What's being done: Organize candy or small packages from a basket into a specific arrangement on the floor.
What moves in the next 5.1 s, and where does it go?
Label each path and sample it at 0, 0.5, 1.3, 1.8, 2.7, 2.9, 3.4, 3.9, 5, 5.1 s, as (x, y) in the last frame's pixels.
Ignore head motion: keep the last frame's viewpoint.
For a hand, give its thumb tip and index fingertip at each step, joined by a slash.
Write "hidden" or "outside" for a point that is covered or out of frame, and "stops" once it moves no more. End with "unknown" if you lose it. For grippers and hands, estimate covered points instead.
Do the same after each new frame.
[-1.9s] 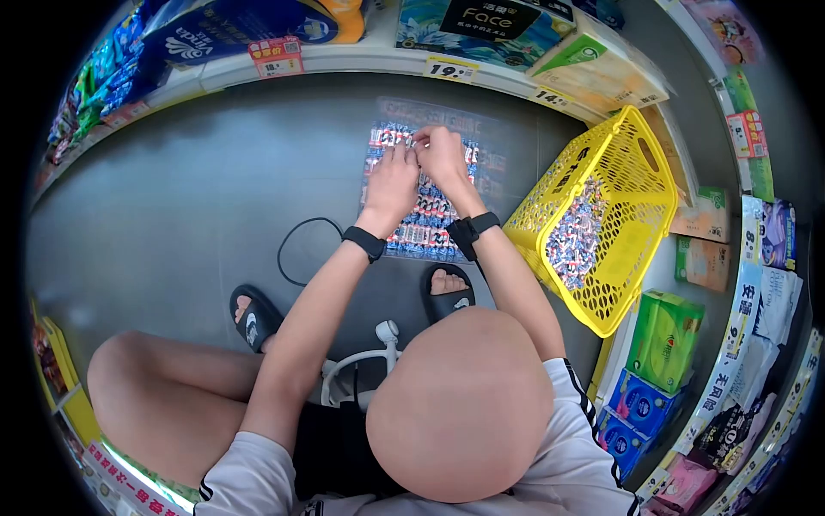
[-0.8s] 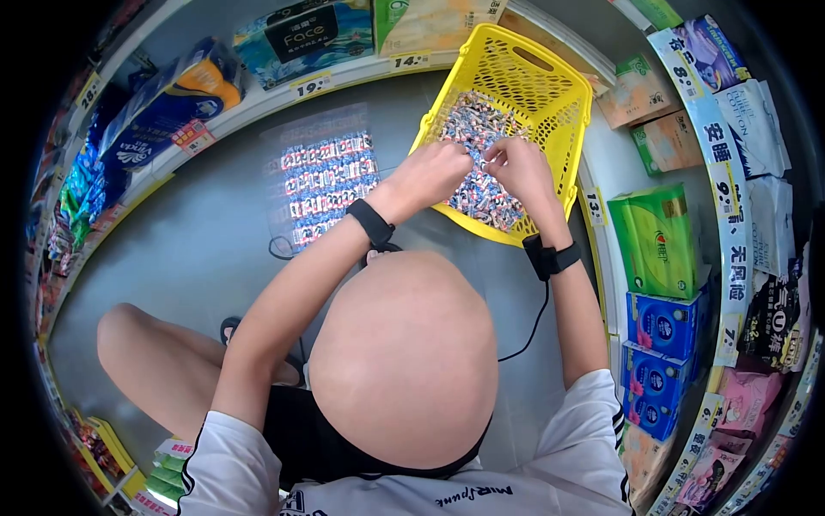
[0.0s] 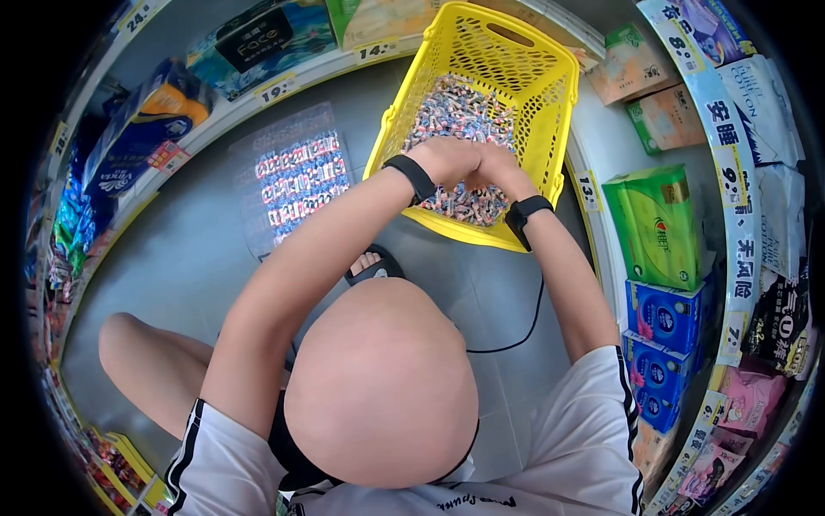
small blue, white and red wrapped candy: hidden hidden hidden (483, 148) (353, 139) (312, 149) (261, 170) (259, 167) (273, 162) (273, 163)
left hand: (449, 175)/(456, 171) (449, 179)/(454, 170) (445, 172)/(454, 157) (462, 157)/(455, 149) (328, 146)/(332, 141) (296, 155)/(296, 150) (250, 177)/(252, 172) (251, 172)/(247, 168) (276, 186)/(270, 170) (279, 188)/(271, 170)
right hand: (470, 186)/(472, 167) (464, 191)/(467, 174) (486, 160)/(485, 151) (495, 160)/(495, 153) (368, 141)/(371, 127) (325, 145)/(324, 129) (268, 169)/(267, 156) (269, 170)/(268, 160) (275, 154)/(279, 145) (275, 156)/(277, 145)

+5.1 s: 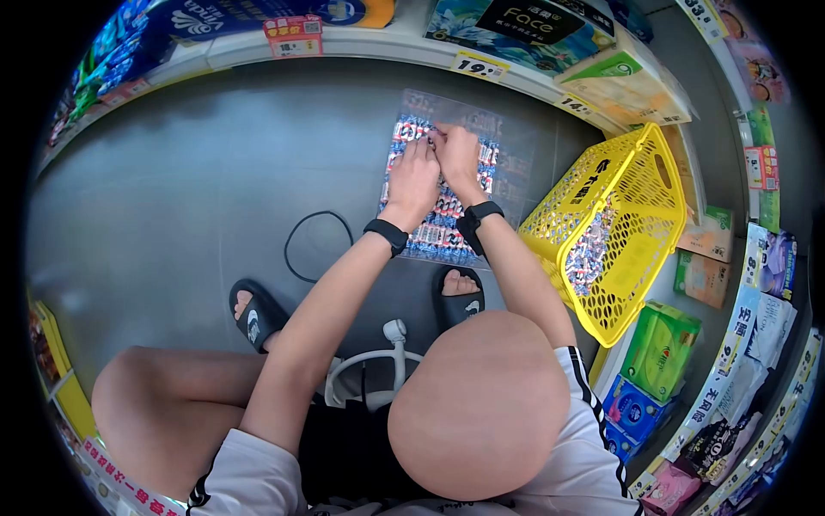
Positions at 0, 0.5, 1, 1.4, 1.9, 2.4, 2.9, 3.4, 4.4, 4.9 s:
small blue, white and red wrapped candy: (432, 138) (432, 137) (432, 139) (452, 146) hidden hidden hidden hidden hidden hidden
left hand: (427, 171)/(430, 147) (426, 175)/(427, 144) (424, 176)/(427, 142) (435, 173)/(440, 157) (538, 209)/(542, 201) (611, 263)/(621, 264) (588, 250)/(590, 252) (584, 247)/(581, 244) (583, 253)/(580, 249) (600, 269)/(598, 267)
right hand: (434, 130)/(440, 120) (437, 134)/(440, 122) (441, 133)/(439, 122) (458, 145)/(450, 134) (557, 199)/(551, 189) (621, 262)/(617, 249) (601, 264)/(588, 245) (585, 256)/(577, 242) (598, 266)/(586, 251) (604, 265)/(598, 250)

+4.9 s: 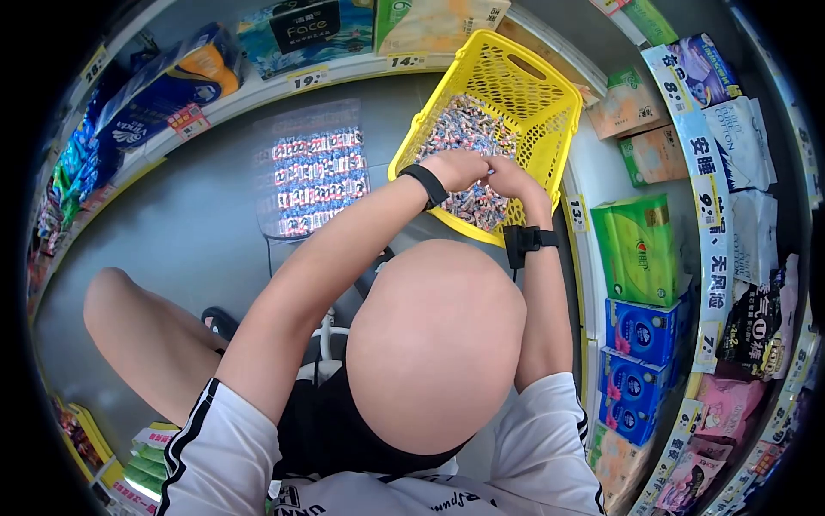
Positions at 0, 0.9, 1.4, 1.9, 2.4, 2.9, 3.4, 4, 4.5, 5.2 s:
small blue, white and red wrapped candy: (490, 172) (397, 156) (333, 151) (305, 162) (297, 160) (304, 146) (303, 148) (305, 146) stops
left hand: (471, 176)/(473, 177) (397, 145)/(400, 127) (327, 151)/(319, 148) (303, 170)/(295, 166) (300, 165)/(289, 164) (302, 171)/(298, 157) (303, 178)/(299, 158) (302, 176)/(296, 150) stops
right hand: (485, 175)/(475, 165) (410, 147)/(411, 140) (335, 151)/(337, 141) (307, 160)/(304, 151) (294, 157)/(299, 145) (303, 145)/(308, 139) (305, 143)/(303, 131) (310, 148)/(306, 138) stops

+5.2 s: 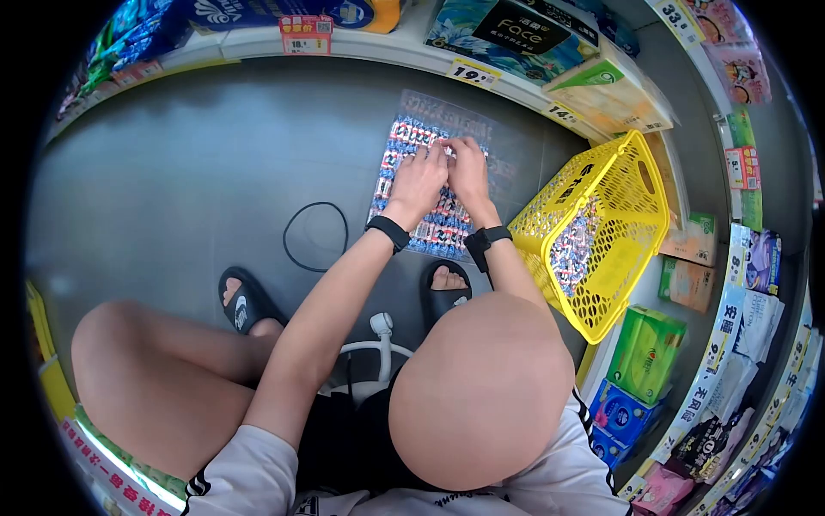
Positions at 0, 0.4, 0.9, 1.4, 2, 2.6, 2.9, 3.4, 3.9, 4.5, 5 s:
small blue, white and red wrapped candy: hidden hidden hidden hidden hidden hidden (581, 250) hidden hidden (601, 255) (598, 250)
left hand: (429, 172)/(436, 149) (461, 178)/(472, 168) (522, 233)/(544, 231) (581, 259)/(595, 260) (575, 258)/(573, 256) (573, 261)/(572, 258) (567, 257)/(569, 254) (565, 257)/(566, 252) (573, 262)/(567, 256) (580, 259)/(578, 253) (570, 249)/(588, 248)
right hand: (453, 155)/(447, 141) (485, 175)/(478, 163) (560, 214)/(557, 203) (592, 255)/(593, 247) (583, 269)/(578, 253) (583, 267)/(575, 256) (580, 261)/(571, 245) (568, 255)/(565, 240) (568, 267)/(570, 258) (585, 263)/(585, 249) (584, 258)/(585, 243)

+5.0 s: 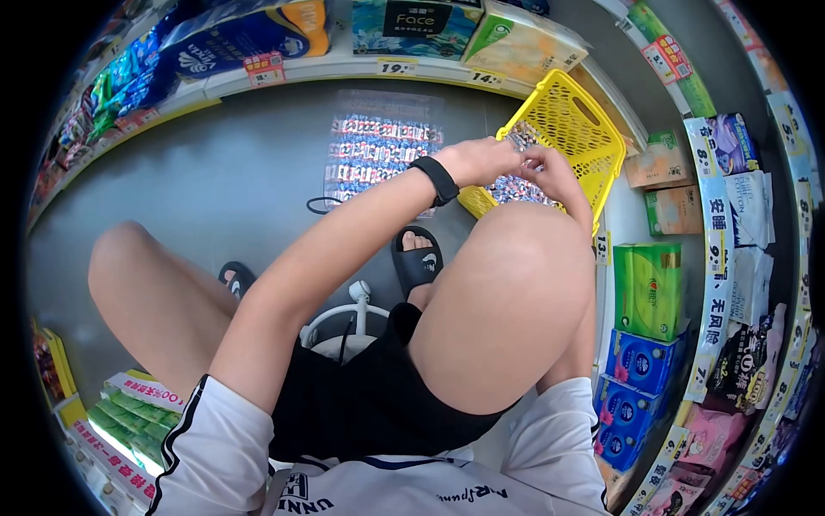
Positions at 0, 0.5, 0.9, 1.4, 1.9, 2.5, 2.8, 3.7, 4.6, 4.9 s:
small blue, white and red wrapped candy: (525, 161) (463, 144) (408, 144) (371, 146) (377, 142) (384, 136) (382, 127) (380, 131) (380, 127) hidden
left hand: (494, 165)/(513, 162) (443, 144)/(466, 130) (397, 143)/(403, 134) (354, 144)/(369, 137) (358, 145)/(367, 139) (383, 148)/(376, 134) (370, 155)/(373, 129) (369, 158)/(374, 132) (372, 154)/(375, 131) (368, 161)/(371, 157)
right hand: (515, 173)/(513, 161) (466, 148)/(470, 139) (415, 147)/(418, 137) (374, 146)/(376, 139) (383, 144)/(384, 136) (384, 131)/(390, 125) (383, 121)/(394, 115) (382, 127)/(388, 122) (383, 125)/(387, 114) (383, 129)/(382, 120)

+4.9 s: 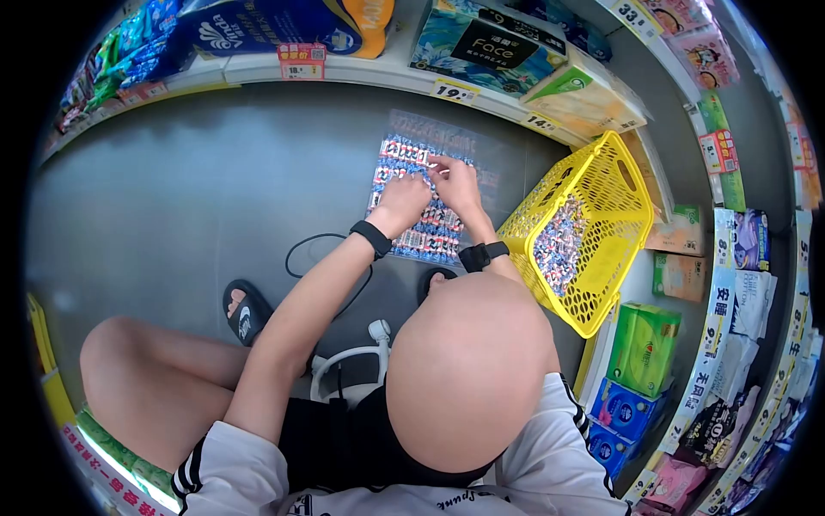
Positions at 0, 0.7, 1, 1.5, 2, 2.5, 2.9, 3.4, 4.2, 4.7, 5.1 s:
small blue, white and red wrapped candy: hidden hidden hidden hidden hidden hidden hidden hidden (557, 215) (494, 185) (444, 174)
left hand: (411, 200)/(414, 194) (503, 206)/(505, 203) (553, 230)/(557, 227) (577, 236)/(575, 235) (562, 241)/(560, 240) (556, 244)/(558, 242) (548, 249)/(552, 243) (571, 254)/(576, 254) (552, 213)/(560, 201) (491, 193)/(491, 177) (436, 190)/(430, 177)
right hand: (433, 168)/(432, 155) (526, 197)/(521, 189) (561, 225)/(559, 217) (573, 246)/(573, 240) (570, 251)/(565, 245) (566, 262)/(555, 251) (565, 260)/(553, 250) (581, 262)/(578, 257) (556, 214)/(555, 208) (492, 184)/(495, 177) (449, 176)/(453, 169)

